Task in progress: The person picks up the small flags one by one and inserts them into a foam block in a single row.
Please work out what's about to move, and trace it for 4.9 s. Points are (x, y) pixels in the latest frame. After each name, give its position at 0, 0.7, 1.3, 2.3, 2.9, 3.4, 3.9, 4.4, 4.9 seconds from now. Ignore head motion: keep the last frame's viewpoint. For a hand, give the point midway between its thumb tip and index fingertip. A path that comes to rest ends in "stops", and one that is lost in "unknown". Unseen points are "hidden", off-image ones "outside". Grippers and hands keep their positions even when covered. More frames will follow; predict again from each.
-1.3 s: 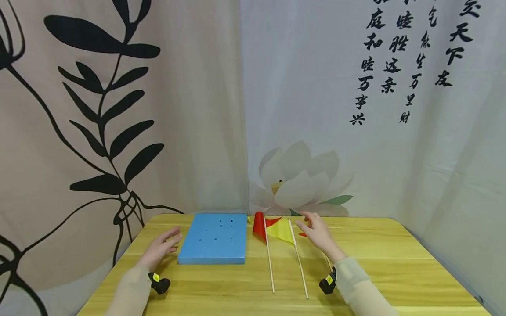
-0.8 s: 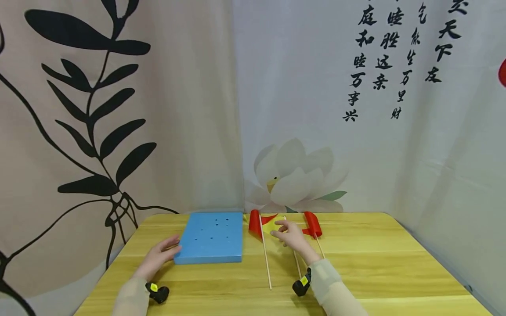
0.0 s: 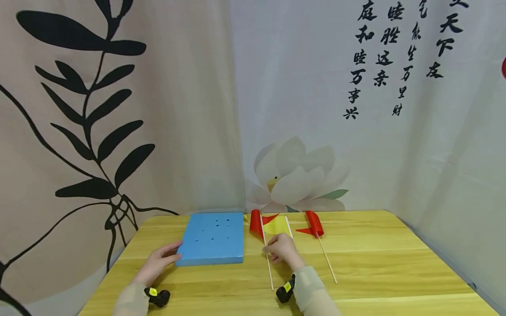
small red flag: (264, 237) (263, 237) (263, 238) (270, 190) (257, 183) (240, 173) (228, 175) (222, 180) (220, 184)
right hand: (261, 248) (264, 253) (261, 248) (262, 206) (248, 199) (228, 192) (214, 194) (205, 198) (204, 202)

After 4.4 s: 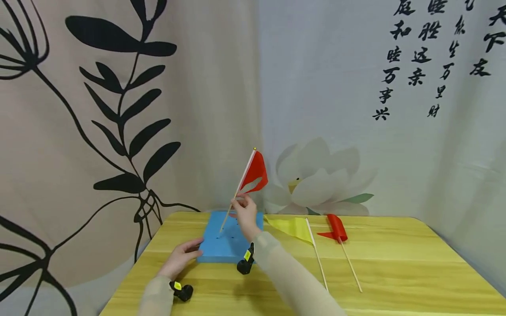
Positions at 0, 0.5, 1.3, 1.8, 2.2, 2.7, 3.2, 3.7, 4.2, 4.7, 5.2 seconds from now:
small red flag: (244, 179) (242, 183) (231, 185) stops
small yellow flag: (310, 240) (310, 240) (310, 240) (310, 240) (310, 240) (310, 240) (310, 240) (310, 240) (310, 240) (334, 238) (329, 238)
right hand: (228, 197) (227, 201) (218, 206) (218, 208) (219, 208) (246, 209) (296, 220) (315, 235) (313, 249) (313, 255) (312, 249)

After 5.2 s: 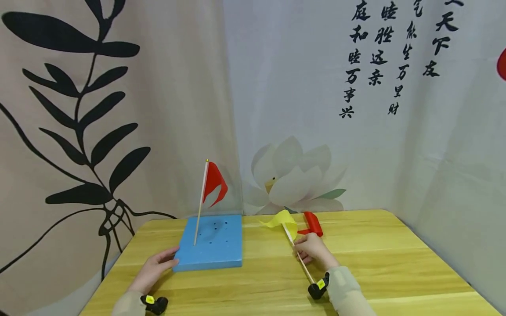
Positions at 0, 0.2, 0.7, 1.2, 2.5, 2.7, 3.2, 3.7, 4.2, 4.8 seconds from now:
small yellow flag: (290, 235) (291, 233) (295, 215) (299, 207) (281, 181) (272, 182) (245, 178) (221, 175) (214, 176) (221, 183)
left hand: (177, 252) (177, 251) (178, 251) (177, 262) (176, 263) (175, 264) (176, 264) (175, 264) (175, 258) (176, 257)
right hand: (288, 247) (287, 243) (289, 224) (293, 219) (272, 198) (262, 198) (234, 195) (210, 195) (202, 194) (210, 199)

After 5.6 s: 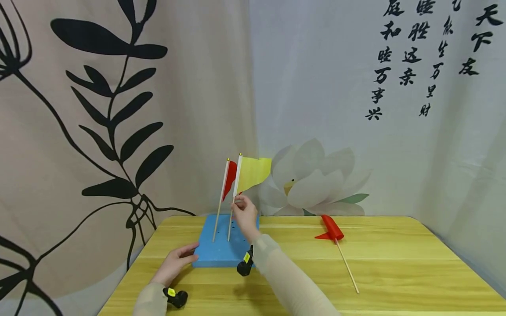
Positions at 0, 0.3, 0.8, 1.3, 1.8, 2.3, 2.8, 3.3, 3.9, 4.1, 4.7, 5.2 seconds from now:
small red flag: (336, 239) (336, 239) (336, 239) (336, 239) (336, 239) (336, 239) (336, 239) (336, 239) (332, 238) (332, 238) (332, 239) (334, 222)
right hand: (228, 201) (226, 204) (228, 205) (228, 205) (269, 204) (327, 221) (338, 250) (338, 258) (344, 258) (343, 257) (335, 253) (335, 236)

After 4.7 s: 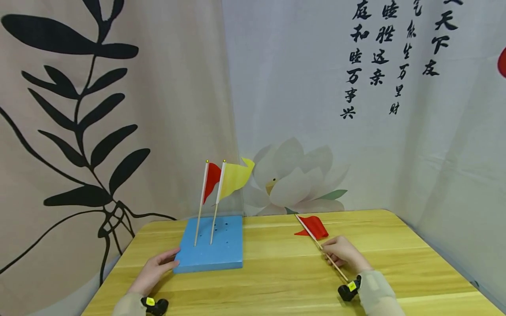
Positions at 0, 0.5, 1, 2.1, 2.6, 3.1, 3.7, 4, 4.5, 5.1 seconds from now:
small red flag: (313, 235) (315, 219) (320, 190) (304, 172) (283, 170) (266, 168) (248, 177) (243, 180) (238, 185) (236, 187)
right hand: (316, 249) (315, 233) (316, 210) (291, 197) (267, 197) (249, 196) (232, 204) (229, 206) (225, 210) (225, 213)

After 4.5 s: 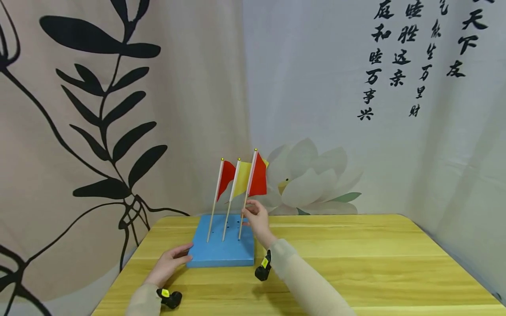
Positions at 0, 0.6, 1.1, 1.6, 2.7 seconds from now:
right hand: (239, 206) (238, 208) (238, 211) (238, 211) (279, 213)

